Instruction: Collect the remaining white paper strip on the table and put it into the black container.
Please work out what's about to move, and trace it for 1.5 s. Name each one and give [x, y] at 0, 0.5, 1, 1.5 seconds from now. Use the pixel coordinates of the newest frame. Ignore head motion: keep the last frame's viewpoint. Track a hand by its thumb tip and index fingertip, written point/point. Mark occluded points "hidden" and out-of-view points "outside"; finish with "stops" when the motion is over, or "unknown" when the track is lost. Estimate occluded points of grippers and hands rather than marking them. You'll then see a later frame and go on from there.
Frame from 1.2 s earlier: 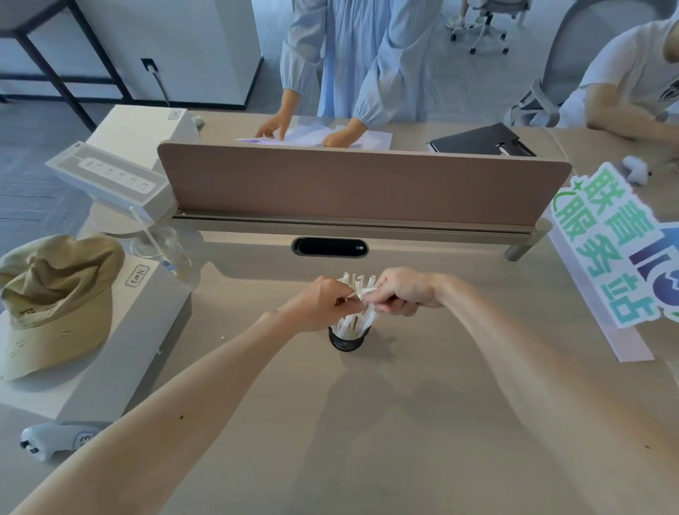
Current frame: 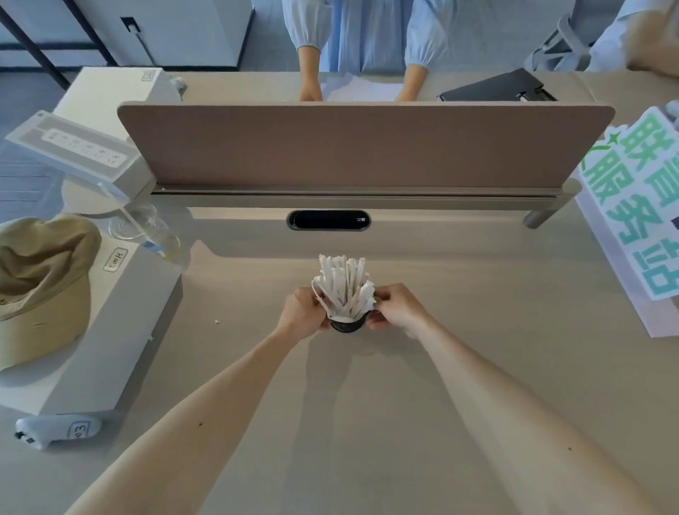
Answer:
black container of paper strips: [347, 314] [352, 312] [358, 311] [364, 306]
left hand: [323, 303]/[332, 311] [320, 300]/[336, 309] [321, 308]/[337, 313] [328, 300]/[346, 301]
right hand: [375, 303]/[360, 306] [385, 300]/[369, 303] [383, 297]/[374, 304] [387, 289]/[378, 291]

